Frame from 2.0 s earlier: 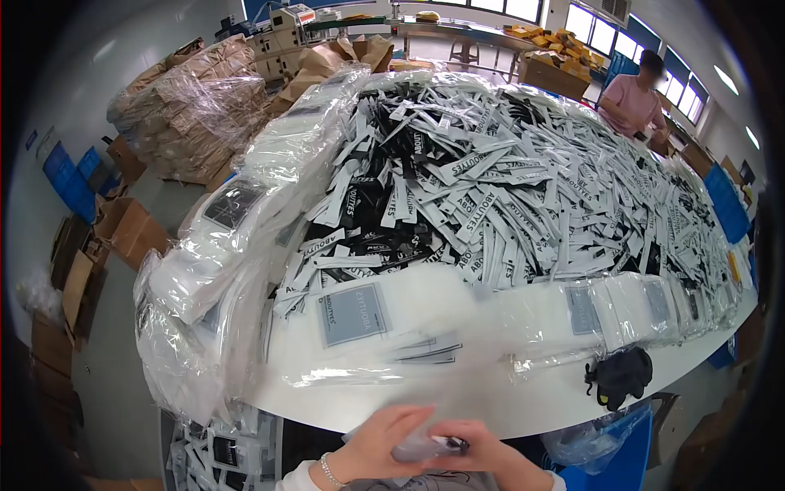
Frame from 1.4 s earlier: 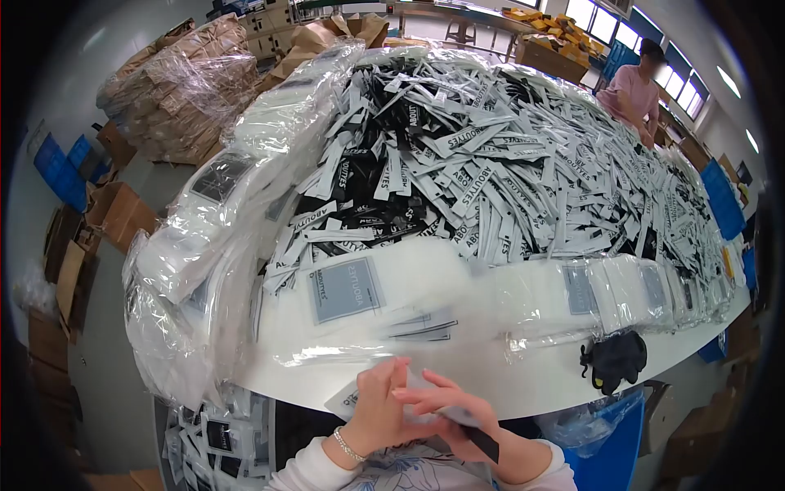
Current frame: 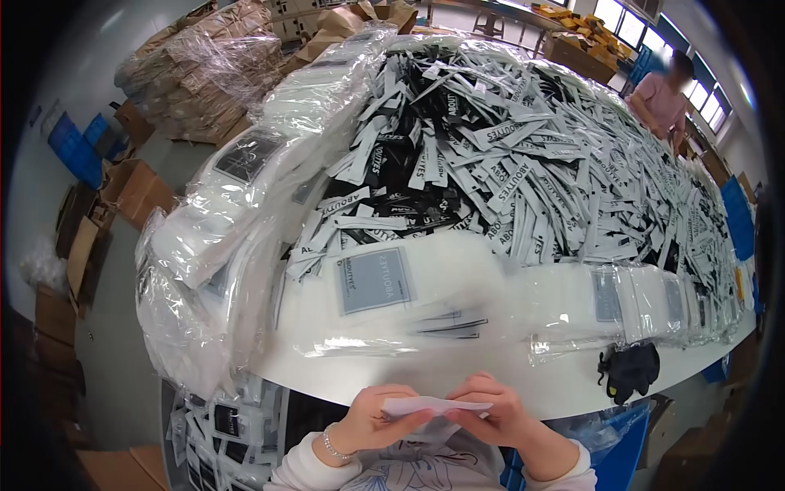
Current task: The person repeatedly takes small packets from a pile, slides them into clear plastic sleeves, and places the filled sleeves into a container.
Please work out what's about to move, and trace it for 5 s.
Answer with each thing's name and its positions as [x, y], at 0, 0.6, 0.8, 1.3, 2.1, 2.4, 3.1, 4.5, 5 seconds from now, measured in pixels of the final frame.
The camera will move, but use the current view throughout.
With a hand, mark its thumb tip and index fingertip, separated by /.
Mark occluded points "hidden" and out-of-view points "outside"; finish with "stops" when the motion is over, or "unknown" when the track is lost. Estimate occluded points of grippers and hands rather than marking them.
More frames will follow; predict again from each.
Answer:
clear plastic sleeve with grey label: [429, 409] [206, 442] hidden hidden hidden hidden hidden hidden hidden
clear plastic sleeve with grey label: [407, 274] [407, 274] [407, 274] [407, 274] [407, 286] [411, 296] [403, 309] [415, 377] [403, 391]
black and white packet: hidden hidden hidden hidden [452, 208] [447, 210] [539, 416] [563, 385] [527, 397]
left hand: [422, 416]/[427, 407] [228, 446]/[225, 438] [260, 436]/[248, 425] [390, 319]/[381, 280] [403, 343]/[387, 294] [401, 342]/[395, 305] [395, 347]/[410, 311] [439, 423]/[469, 393] [408, 412]/[409, 373]
right hand: [449, 416]/[444, 405] [293, 300]/[288, 295] [287, 300]/[279, 299] [302, 269]/[287, 258] [481, 232]/[472, 213] [443, 210]/[448, 197] [513, 392]/[524, 386] [557, 372]/[528, 364] [513, 382]/[509, 388]

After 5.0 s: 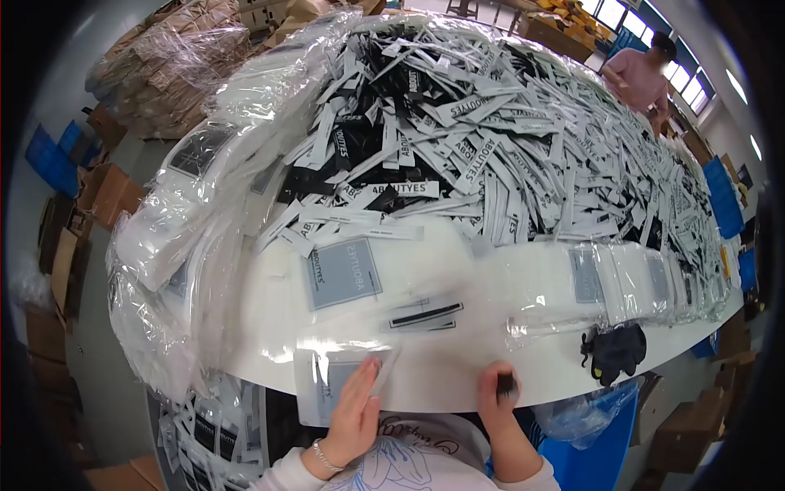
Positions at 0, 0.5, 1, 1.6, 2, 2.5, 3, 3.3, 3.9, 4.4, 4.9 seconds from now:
clear plastic sleeve with grey label: [374, 383] [396, 408] [374, 419] [376, 406] [372, 402] [386, 407] [397, 411] [410, 412] [201, 424] [219, 417] [219, 417]
black and white packet: [505, 385] [472, 386] [443, 424] [468, 420] [430, 406] hidden hidden hidden hidden hidden hidden
black and white packet: [400, 189] [400, 189] [400, 189] [400, 189] [400, 189] [400, 189] [400, 189] [400, 189] [408, 171] [416, 152] [393, 317]
left hand: [378, 406]/[374, 366] [460, 423]/[435, 361] [418, 438]/[427, 384] [432, 427]/[390, 354] [422, 428]/[384, 356] [397, 425]/[386, 353] [408, 419]/[389, 349] [405, 403]/[408, 393] [201, 431]/[206, 418] [294, 427]/[288, 414] [404, 343]/[422, 347]
right hand: [488, 370]/[486, 376] [451, 397]/[449, 387] [415, 433]/[419, 423] [441, 407]/[422, 399] [428, 430]/[442, 383] [426, 414]/[421, 397] [427, 412]/[422, 395] [430, 403]/[425, 395] [391, 210]/[405, 200] [440, 150]/[451, 144] [466, 347]/[472, 301]

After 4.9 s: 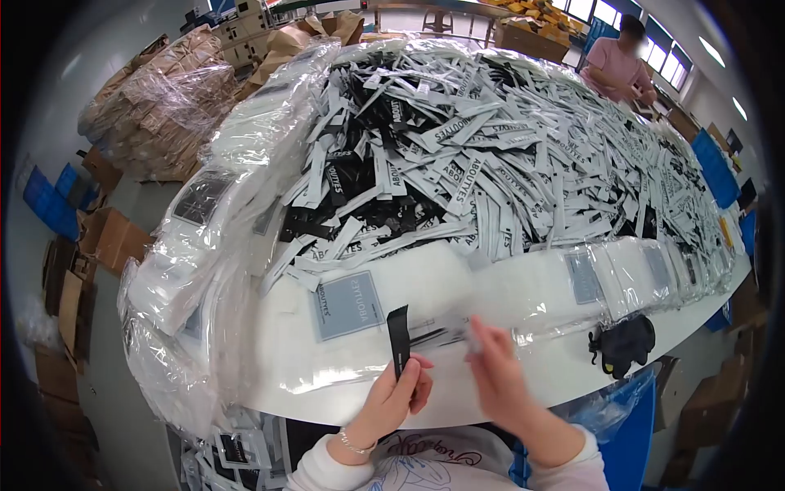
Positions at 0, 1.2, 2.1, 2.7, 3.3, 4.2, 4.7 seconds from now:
clear plastic sleeve with grey label: [380, 298] [384, 305] [420, 381] [397, 429] [409, 421] [413, 428] [423, 423]
black and white packet: [400, 341] [501, 383] [492, 373] [454, 422] [482, 421] hidden hidden
left hand: [413, 364]/[430, 366] [388, 333]/[390, 314] [432, 416]/[435, 401] [432, 439]/[434, 392] [454, 441]/[424, 383] [437, 439]/[412, 371] [410, 416]/[412, 406]
right hand: [472, 362]/[472, 318] [481, 383]/[498, 376] [467, 374]/[472, 380] [428, 438]/[432, 421] [465, 417]/[438, 396] [450, 420]/[450, 407] [445, 425]/[437, 416]

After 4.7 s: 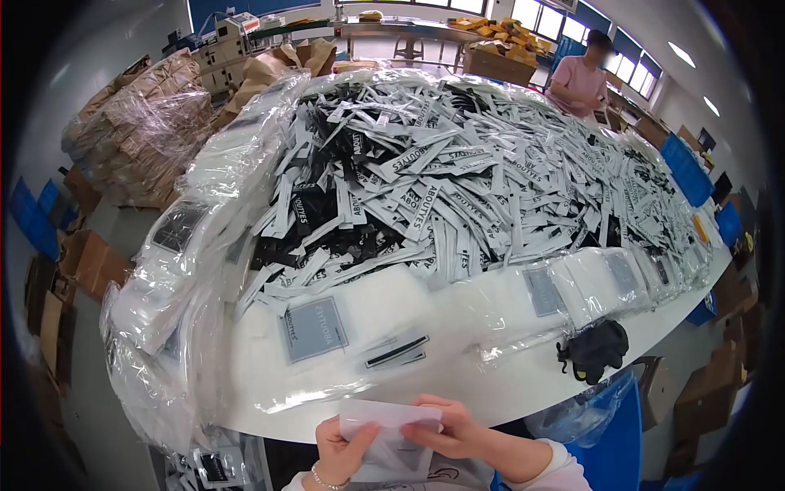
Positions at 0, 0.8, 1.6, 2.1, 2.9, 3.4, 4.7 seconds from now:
clear plastic sleeve with grey label: [390, 436] [218, 463] stops
clear plastic sleeve with grey label: [348, 319] [348, 319] [348, 319] [348, 319] [352, 346] [385, 391] [351, 435]
black and white packet: hidden hidden [306, 258] [420, 402] [467, 394] [443, 380] [472, 407]
left hand: [375, 429]/[377, 420] [295, 486]/[285, 471] [302, 355]/[252, 331] [422, 418]/[429, 409] [352, 377]/[350, 365] [402, 434]/[401, 421] [392, 449]/[364, 396]
right hand: [407, 435]/[399, 426] [335, 285]/[329, 275] [325, 262]/[302, 254] [425, 386]/[408, 383] [448, 389]/[456, 386] [415, 399]/[421, 388] [460, 398]/[465, 391]

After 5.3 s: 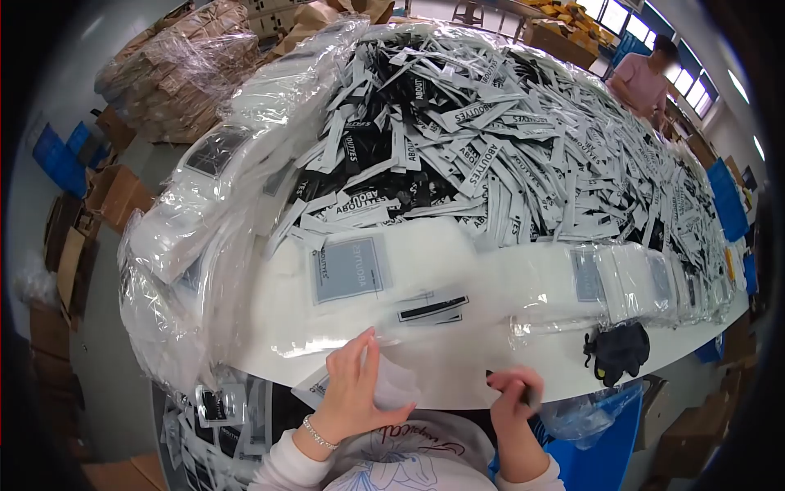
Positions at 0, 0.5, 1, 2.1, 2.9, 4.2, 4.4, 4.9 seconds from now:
clear plastic sleeve with grey label: [362, 385] [381, 389] [380, 389] [401, 405] [222, 399] stops
black and white packet: [515, 389] [444, 381] hidden hidden hidden hidden hidden hidden
clear plastic sleeve with grey label: [381, 263] [381, 263] [381, 263] [381, 263] [381, 263] [381, 272] [390, 313] [401, 345]
black and white packet: hidden hidden hidden hidden [415, 185] [521, 372] [506, 366] [508, 358]
left hand: [405, 405]/[373, 336] [430, 413]/[405, 346] [432, 422]/[411, 346] [384, 402]/[396, 395] [252, 455]/[236, 435] [374, 308]/[376, 290] [390, 348]/[393, 330] [417, 388]/[419, 369]
right hand: [515, 381]/[511, 374] [429, 385]/[412, 367] [419, 419]/[423, 409] [428, 391]/[427, 384] [430, 198]/[412, 191] [496, 355]/[508, 348] [485, 354]/[492, 354] [508, 339]/[493, 352]

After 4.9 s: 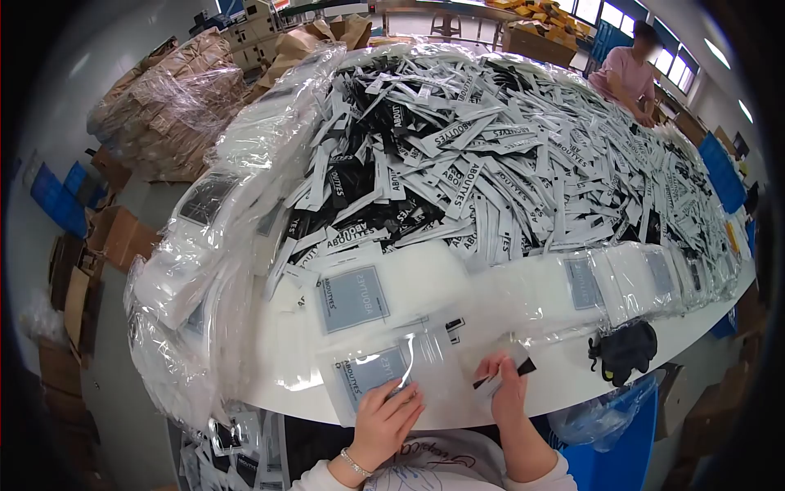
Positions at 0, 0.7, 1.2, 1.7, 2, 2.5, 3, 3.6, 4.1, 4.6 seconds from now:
clear plastic sleeve with grey label: [402, 371] [398, 375] [395, 395] [429, 385] [398, 405] [389, 420] [383, 413] [394, 416] [412, 418] [423, 414]
black and white packet: [505, 376] [514, 388] [533, 395] [489, 380] [472, 412] [452, 414] [532, 398] [447, 423] hidden hidden
left hand: [420, 411]/[420, 394] [428, 421]/[430, 381] [428, 427]/[425, 409] [461, 420]/[462, 411] [455, 427]/[443, 371] [432, 441]/[440, 388] [433, 439]/[396, 371] [444, 434]/[406, 370] [434, 445]/[406, 372] [426, 428]/[415, 370]
right hand: [504, 358]/[491, 371] [513, 380]/[493, 367] [513, 384]/[513, 388] [467, 381]/[473, 380] [442, 420]/[444, 410] [425, 429]/[433, 413] [505, 377]/[503, 380] [422, 434]/[407, 392] [443, 427]/[437, 413] [440, 431]/[437, 417]

